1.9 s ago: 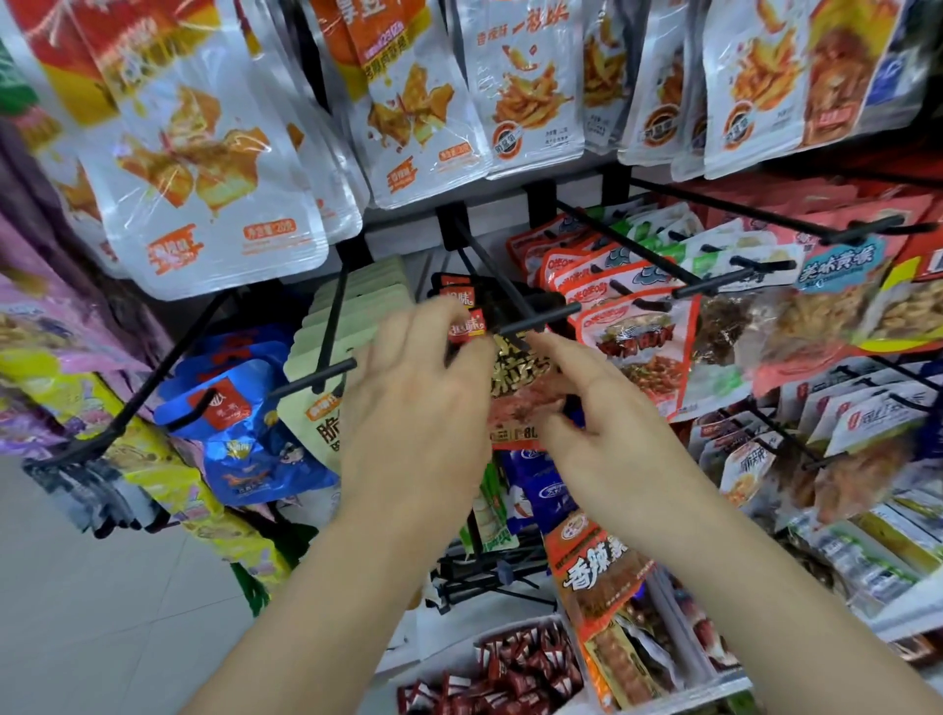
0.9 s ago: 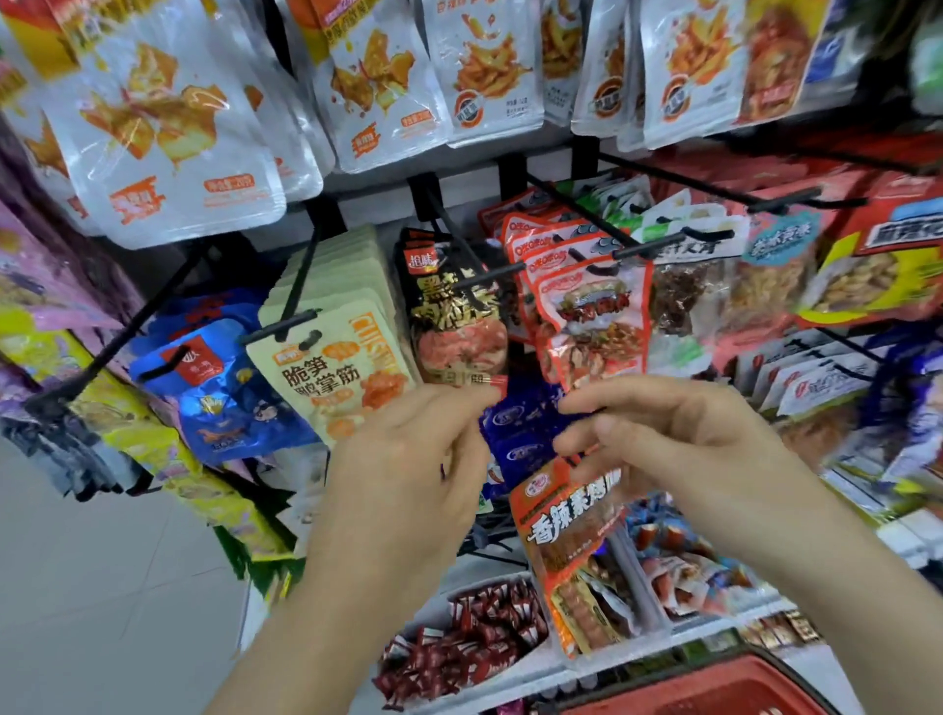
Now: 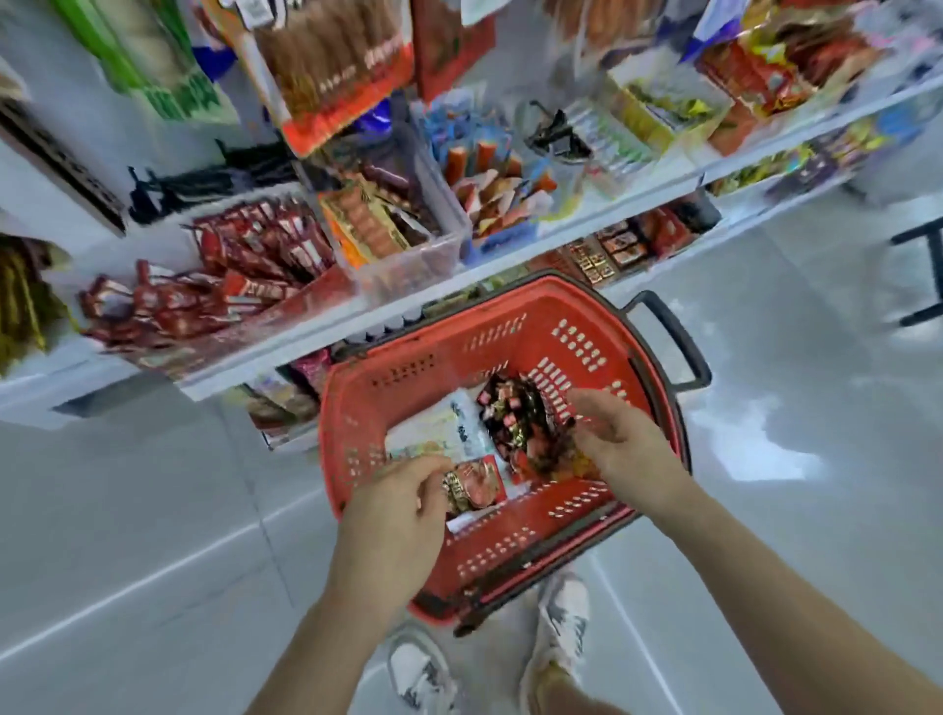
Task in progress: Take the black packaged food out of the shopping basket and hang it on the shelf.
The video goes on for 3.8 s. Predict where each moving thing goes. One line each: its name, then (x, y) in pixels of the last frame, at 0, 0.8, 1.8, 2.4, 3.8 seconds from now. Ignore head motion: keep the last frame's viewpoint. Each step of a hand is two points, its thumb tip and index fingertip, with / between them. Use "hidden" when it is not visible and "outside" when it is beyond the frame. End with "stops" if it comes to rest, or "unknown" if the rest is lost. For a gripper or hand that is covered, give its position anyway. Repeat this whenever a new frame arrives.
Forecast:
black meat snack packet: hidden (535, 433) (598, 385) hidden hidden
black meat snack packet: hidden (516, 437) (531, 418) hidden hidden
left hand: (436, 474)/(457, 456) (513, 424)/(516, 405) (496, 395)/(525, 382) unknown
right hand: (577, 431)/(558, 396) (546, 414)/(520, 405) (621, 396)/(622, 370) unknown

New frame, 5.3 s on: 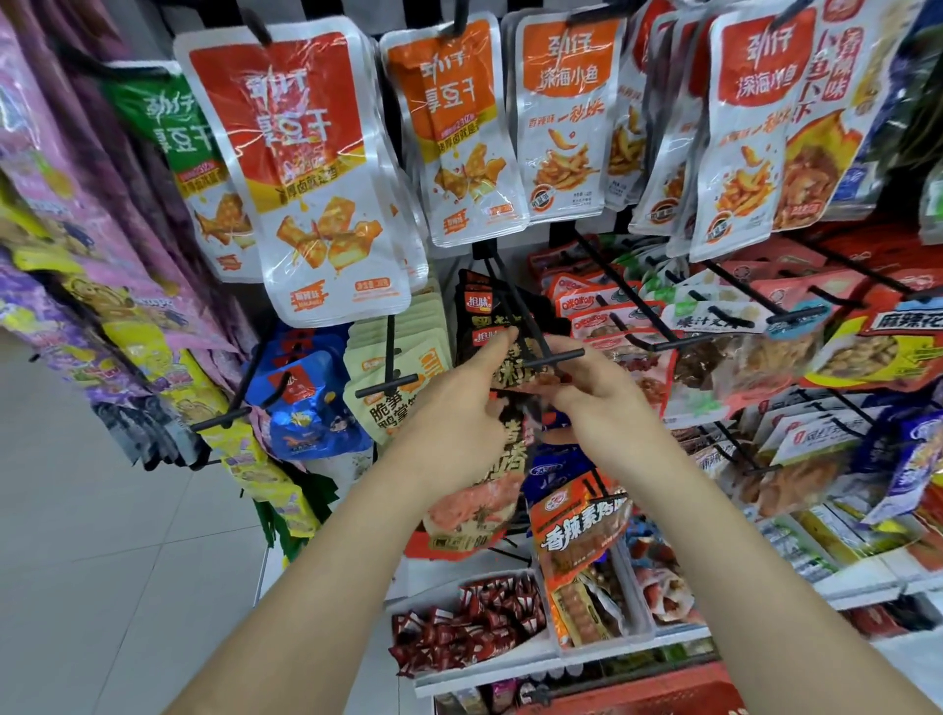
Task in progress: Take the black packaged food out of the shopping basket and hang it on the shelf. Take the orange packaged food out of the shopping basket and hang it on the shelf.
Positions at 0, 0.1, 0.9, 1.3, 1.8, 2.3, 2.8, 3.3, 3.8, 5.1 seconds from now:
black meat snack packet: (508, 354) (510, 358) (515, 334) (515, 334) (515, 334) hidden hidden hidden hidden hidden
black meat snack packet: (483, 475) (491, 460) (536, 431) (538, 429) (540, 424) (519, 382) (517, 352) (505, 360) (505, 360) hidden
left hand: (496, 402)/(519, 318) (486, 395)/(512, 327) (537, 358)/(535, 350) (542, 361)/(541, 348) (514, 384)/(519, 351) (482, 396)/(494, 315) (516, 397)/(507, 307) (550, 459)/(585, 441) outside outside
right hand: (555, 384)/(527, 340) (544, 379)/(517, 327) (569, 359)/(561, 355) (572, 360)/(564, 356) (587, 370)/(579, 356) (561, 402)/(532, 336) (532, 394)/(519, 318) (673, 491)/(641, 480) outside outside

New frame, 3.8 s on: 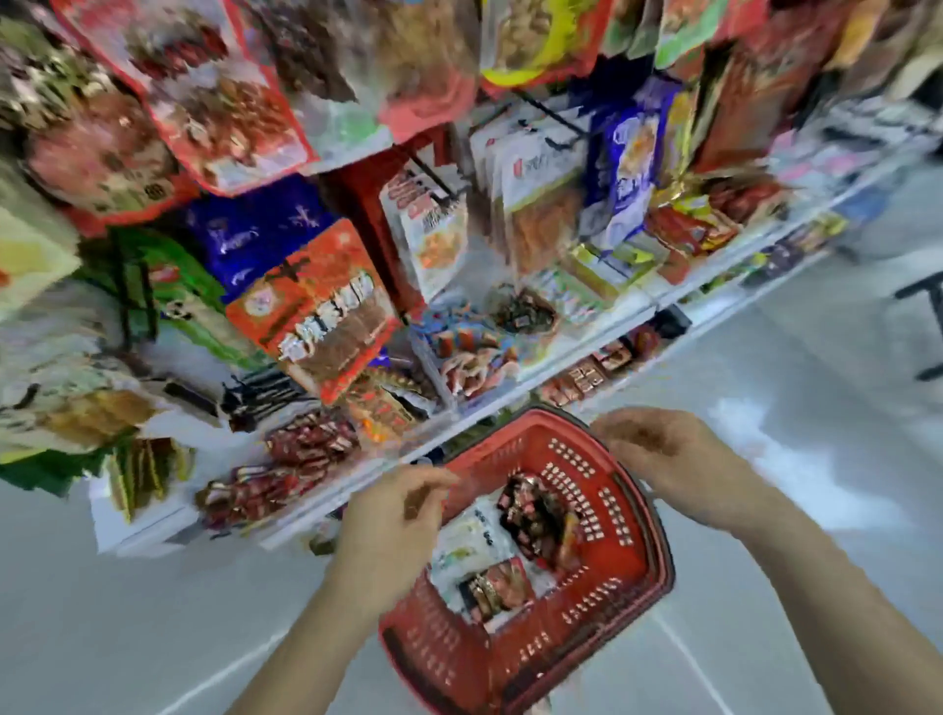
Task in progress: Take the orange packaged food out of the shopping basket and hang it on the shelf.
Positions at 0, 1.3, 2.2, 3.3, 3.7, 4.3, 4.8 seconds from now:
orange snack packet: (567, 543) (866, 459) outside (792, 87) (777, 60) (775, 57) (783, 48)
left hand: (440, 490)/(466, 484) (806, 407)/(881, 388) outside (758, 74)/(761, 71) (752, 64)/(760, 49) (763, 51)/(772, 39) (781, 30)/(779, 26)
right hand: (603, 443)/(585, 441) (900, 474)/(863, 463) outside (784, 56)/(766, 80) (781, 39)/(764, 55) (770, 37)/(750, 58) (769, 35)/(749, 58)

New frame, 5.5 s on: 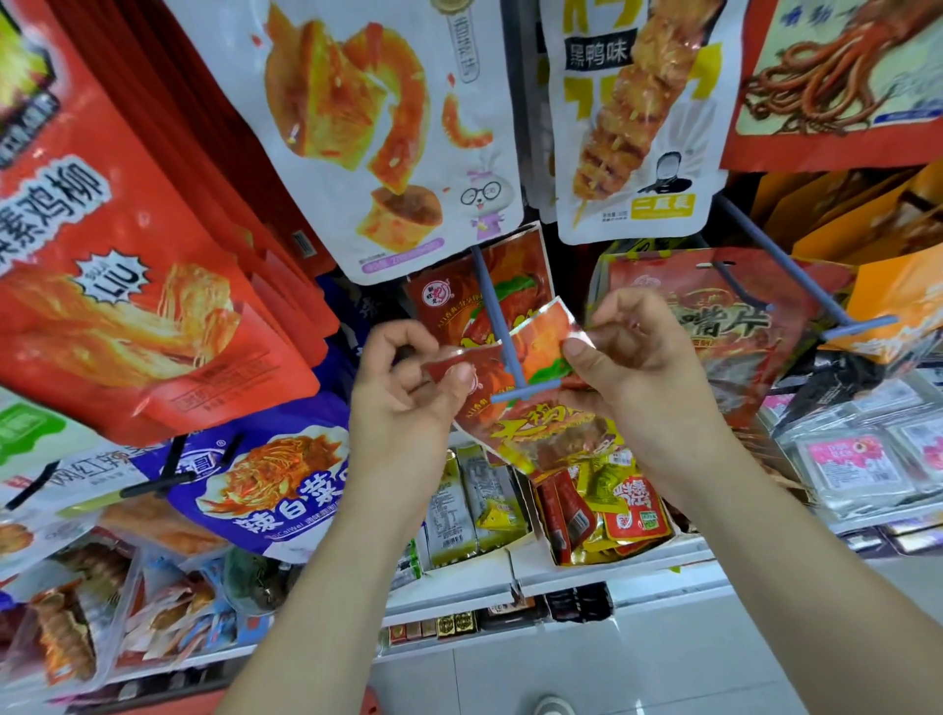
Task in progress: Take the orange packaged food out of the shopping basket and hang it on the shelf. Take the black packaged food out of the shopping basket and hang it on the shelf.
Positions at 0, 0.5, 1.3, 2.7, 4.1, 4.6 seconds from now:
orange snack packet: (528, 395) (507, 370) (512, 361) hidden hidden hidden
left hand: (468, 368)/(448, 352) (436, 331)/(467, 285) (471, 406)/(478, 317) outside outside outside
right hand: (565, 343)/(587, 331) (545, 324)/(531, 272) (555, 369)/(538, 318) outside outside outside

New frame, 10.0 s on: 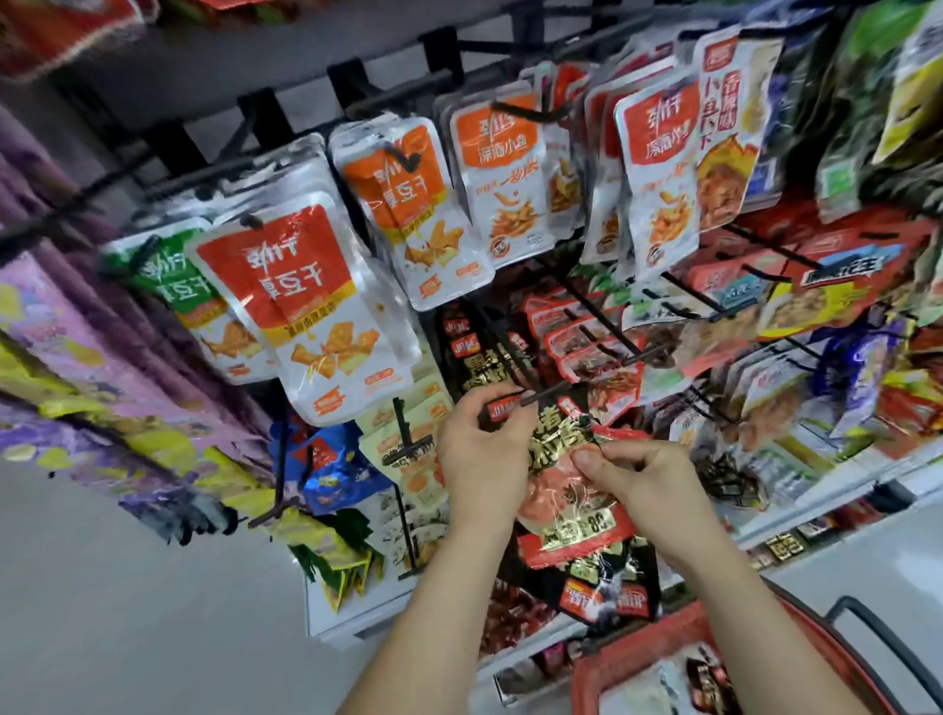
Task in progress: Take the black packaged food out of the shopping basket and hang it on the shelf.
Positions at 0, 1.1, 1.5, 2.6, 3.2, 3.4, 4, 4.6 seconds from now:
black meat snack packet: (557, 475) (526, 413) (516, 389) (498, 380) stops
bunch of black meat snack packets: (607, 568) (642, 508) (635, 513) (574, 482) (573, 535) (563, 532) (578, 564) (601, 529)
left hand: (529, 399)/(524, 383) (490, 397)/(479, 331) (502, 434)/(504, 370) (554, 456)/(522, 403) (588, 524)/(508, 461) (560, 525)/(523, 485) (560, 531)/(486, 452) (547, 539)/(558, 553)
right hand: (573, 454)/(569, 461) (634, 449)/(638, 443) (627, 467)/(629, 458) (576, 440)/(571, 429) (625, 478)/(645, 421) (603, 499)/(611, 473) (627, 488)/(610, 472) (639, 485)/(637, 477)

